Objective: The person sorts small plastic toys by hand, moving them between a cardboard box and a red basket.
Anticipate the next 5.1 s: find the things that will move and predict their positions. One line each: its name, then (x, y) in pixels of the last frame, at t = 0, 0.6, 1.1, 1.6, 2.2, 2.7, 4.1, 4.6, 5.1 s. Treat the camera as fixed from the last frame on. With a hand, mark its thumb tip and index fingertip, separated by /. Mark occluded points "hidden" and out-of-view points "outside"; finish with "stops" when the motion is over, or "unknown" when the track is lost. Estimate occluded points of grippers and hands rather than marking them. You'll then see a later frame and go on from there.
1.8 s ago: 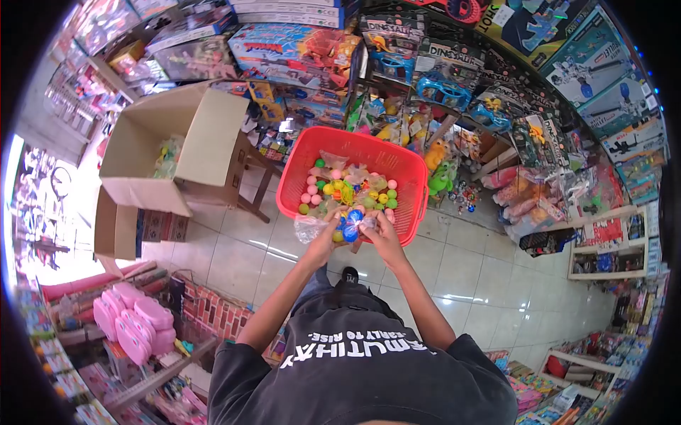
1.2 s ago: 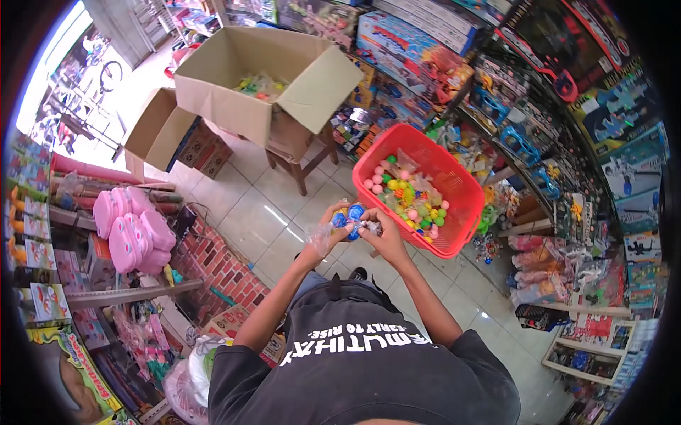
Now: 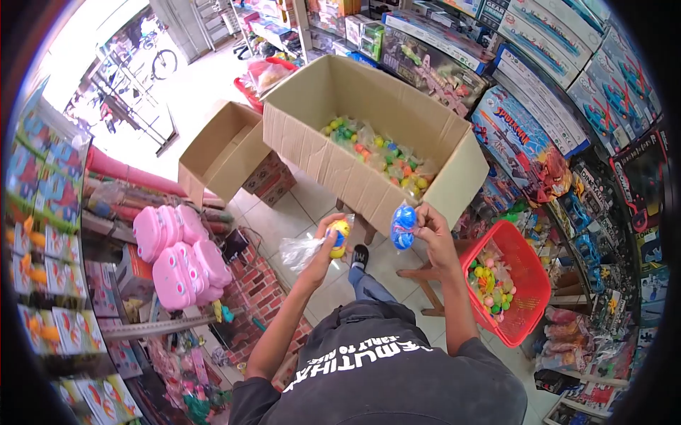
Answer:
bagged blue ball toy: (403, 226) (402, 143) (369, 124) hidden hidden hidden hidden hidden hidden
bagged yellow and blue ball toy: (336, 238) (314, 105) (319, 71) (322, 75) (346, 103) (347, 137) (353, 145) hidden hidden
left hand: (335, 230)/(342, 218) (299, 91)/(322, 97) (320, 61)/(329, 71) (325, 66)/(333, 73) (348, 98)/(351, 103) (354, 131)/(356, 133) (347, 144)/(361, 140) (335, 112)/(351, 111) (293, 162)/(304, 170)
right hand: (416, 231)/(423, 226) (412, 146)/(414, 140) (377, 126)/(379, 119) (340, 141)/(338, 135) (342, 144)/(338, 137) (344, 153)/(342, 140) (348, 155)/(348, 143) (345, 113)/(349, 111) (331, 185)/(329, 185)

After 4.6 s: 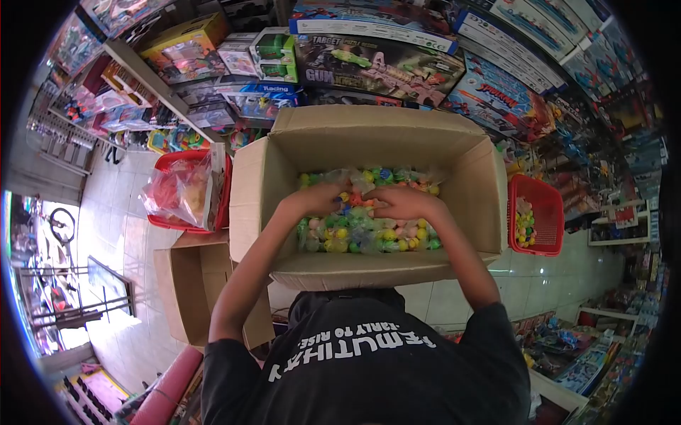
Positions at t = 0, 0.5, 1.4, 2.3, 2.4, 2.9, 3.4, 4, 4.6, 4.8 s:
bagged pink ball toy: hidden hidden hidden hidden hidden hidden hidden (522, 231) (532, 222) (530, 224)
left hand: (341, 207)/(354, 191) (378, 311)/(384, 302) (409, 289)/(405, 286) (530, 244)/(530, 243) (530, 237)/(529, 235) (529, 227)/(530, 220) (499, 240)/(495, 237) (526, 232)/(523, 228) (538, 229)/(531, 213) (537, 227)/(529, 218)
right hand: (373, 214)/(363, 199) (440, 307)/(428, 300) (435, 327)/(431, 327) (512, 268)/(507, 268) (517, 266)/(512, 266) (544, 237)/(540, 243) (507, 250)/(498, 241) (522, 235)/(518, 227) (537, 222)/(533, 218) (538, 214)/(532, 212)

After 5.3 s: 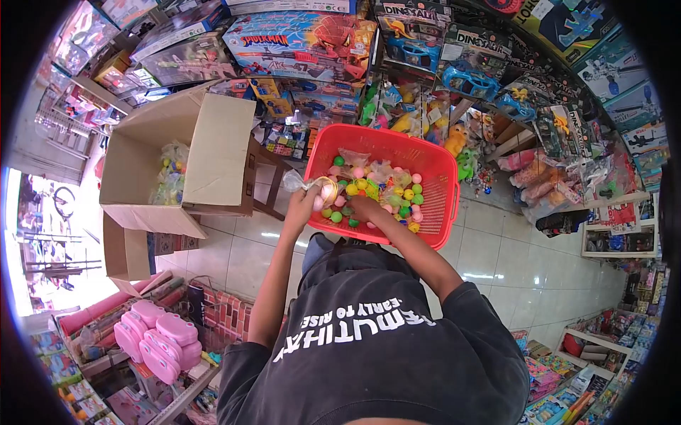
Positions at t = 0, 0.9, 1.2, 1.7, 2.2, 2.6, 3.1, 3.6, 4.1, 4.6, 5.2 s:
bagged pink ball toy: (323, 195) (332, 186) (335, 180) (348, 176) (347, 169) (338, 175) (294, 212) (231, 274) (186, 291) (132, 237) (114, 189)
bagged green ball toy: hidden (352, 202) (366, 193) (364, 186) (354, 186) (345, 193) (305, 226) (237, 289) (191, 298) (132, 235) (115, 184)
left hand: (317, 184)/(324, 186) (325, 174)/(331, 177) (328, 171)/(333, 174) (354, 173)/(359, 171) (352, 176)/(348, 164) (342, 181)/(334, 166) (308, 224)/(292, 202) (238, 284)/(232, 264) (189, 300)/(190, 283) (131, 242)/(136, 230) (111, 188)/(117, 179)
right hand: (353, 219)/(348, 208) (361, 204)/(362, 198) (376, 191)/(375, 192) (384, 179)/(378, 178) (385, 193)/(378, 180) (387, 195)/(388, 177) (327, 239)/(334, 224) (249, 294)/(246, 286) (187, 297)/(184, 291) (125, 220)/(123, 212) (114, 185)/(113, 171)

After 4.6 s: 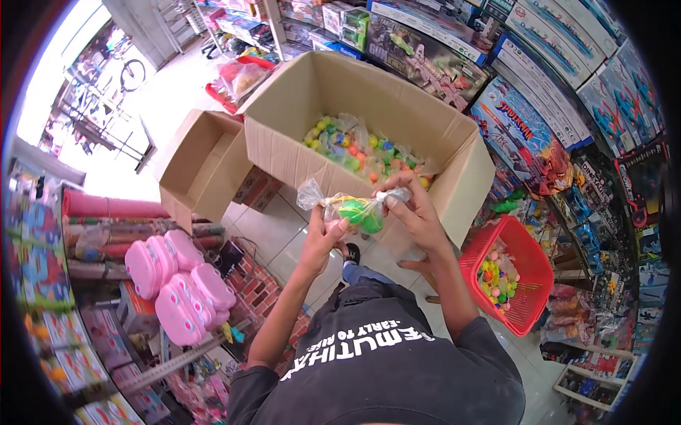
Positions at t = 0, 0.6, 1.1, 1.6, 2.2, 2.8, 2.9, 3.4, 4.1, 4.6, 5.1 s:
bagged pink ball toy: (334, 208) (319, 126) (313, 80) (340, 96) (329, 132) (330, 146) (328, 143) (330, 136) (352, 124) (356, 130) (350, 123)
bagged green ball toy: (362, 215) (341, 126) (328, 77) (352, 95) (373, 125) (341, 114) (338, 119) (340, 125) hidden hidden hidden
left hand: (346, 219)/(334, 199) (328, 124)/(320, 116) (317, 78)/(322, 74) (343, 92)/(346, 92) (325, 139)/(341, 127) (319, 149)/(340, 144) (318, 148)/(339, 144) (321, 140)/(339, 137) (352, 124)/(359, 118) (347, 131)/(357, 128) (333, 126)/(348, 115)
right hand: (390, 201)/(386, 186) (352, 130)/(354, 111) (332, 77)/(331, 63) (355, 92)/(356, 86) (370, 126)/(371, 119) (350, 118)/(345, 109) (348, 124)/(343, 115) (350, 140)/(348, 127) (347, 148)/(348, 140) stops

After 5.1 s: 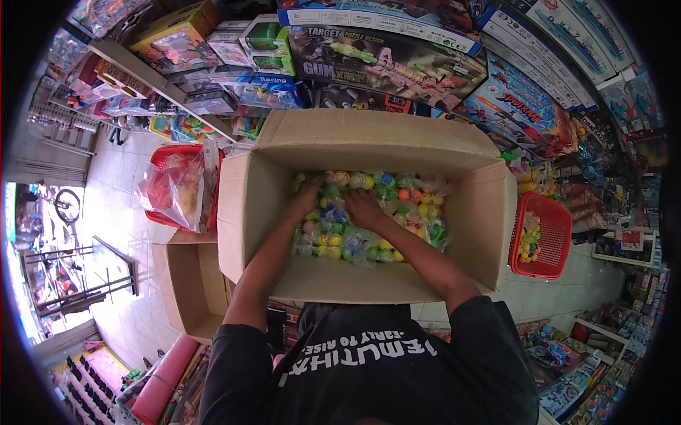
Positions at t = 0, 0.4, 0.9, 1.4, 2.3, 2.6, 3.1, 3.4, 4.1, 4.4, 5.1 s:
bagged pink ball toy: (335, 178) (337, 177) (337, 178) (338, 180) (332, 197) (332, 197) hidden hidden hidden hidden hidden
left hand: (318, 193)/(329, 173) (323, 200)/(339, 179) (332, 205)/(333, 185) (330, 190)/(331, 179) (282, 322)/(304, 307) (330, 320)/(337, 314) (323, 295)/(320, 293) (356, 292)/(351, 290) (456, 296)/(456, 290) (507, 302)/(508, 297) (533, 252)/(534, 248)
right hand: (351, 212)/(345, 194) (351, 213)/(345, 193) (347, 200)/(347, 178) (352, 203)/(348, 178) (406, 313)/(398, 296) (361, 346)/(351, 334) (410, 309)/(408, 306) (428, 321)/(425, 320) (468, 321)/(465, 319) (495, 310)/(492, 306) (538, 258)/(535, 254)

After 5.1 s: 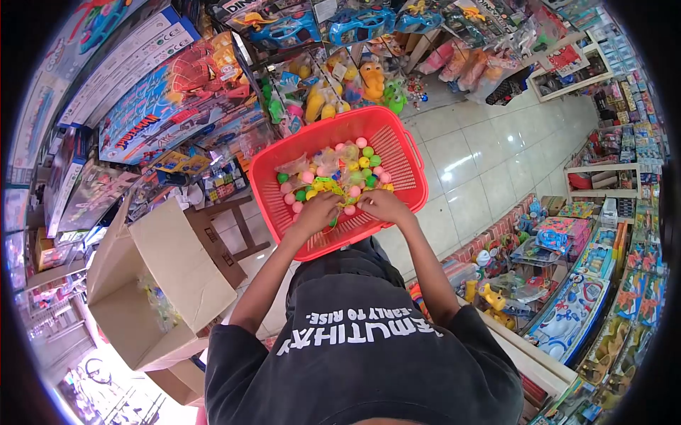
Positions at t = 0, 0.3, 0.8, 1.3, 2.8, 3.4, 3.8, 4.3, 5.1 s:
left hand: (338, 207)/(340, 199) (341, 208)/(345, 195) (326, 207)/(328, 193) (323, 211)/(323, 200) (326, 205)/(308, 191) (325, 200)/(311, 189) (327, 201)/(312, 188) (327, 201)/(316, 189) (312, 180)/(309, 173)
right hand: (361, 205)/(360, 199) (358, 214)/(354, 201) (351, 201)/(340, 192) (351, 209)/(350, 204) (343, 189)/(338, 181) (364, 217)/(361, 212) (353, 211)/(349, 202) (353, 203)/(348, 192) (356, 187)/(351, 189)

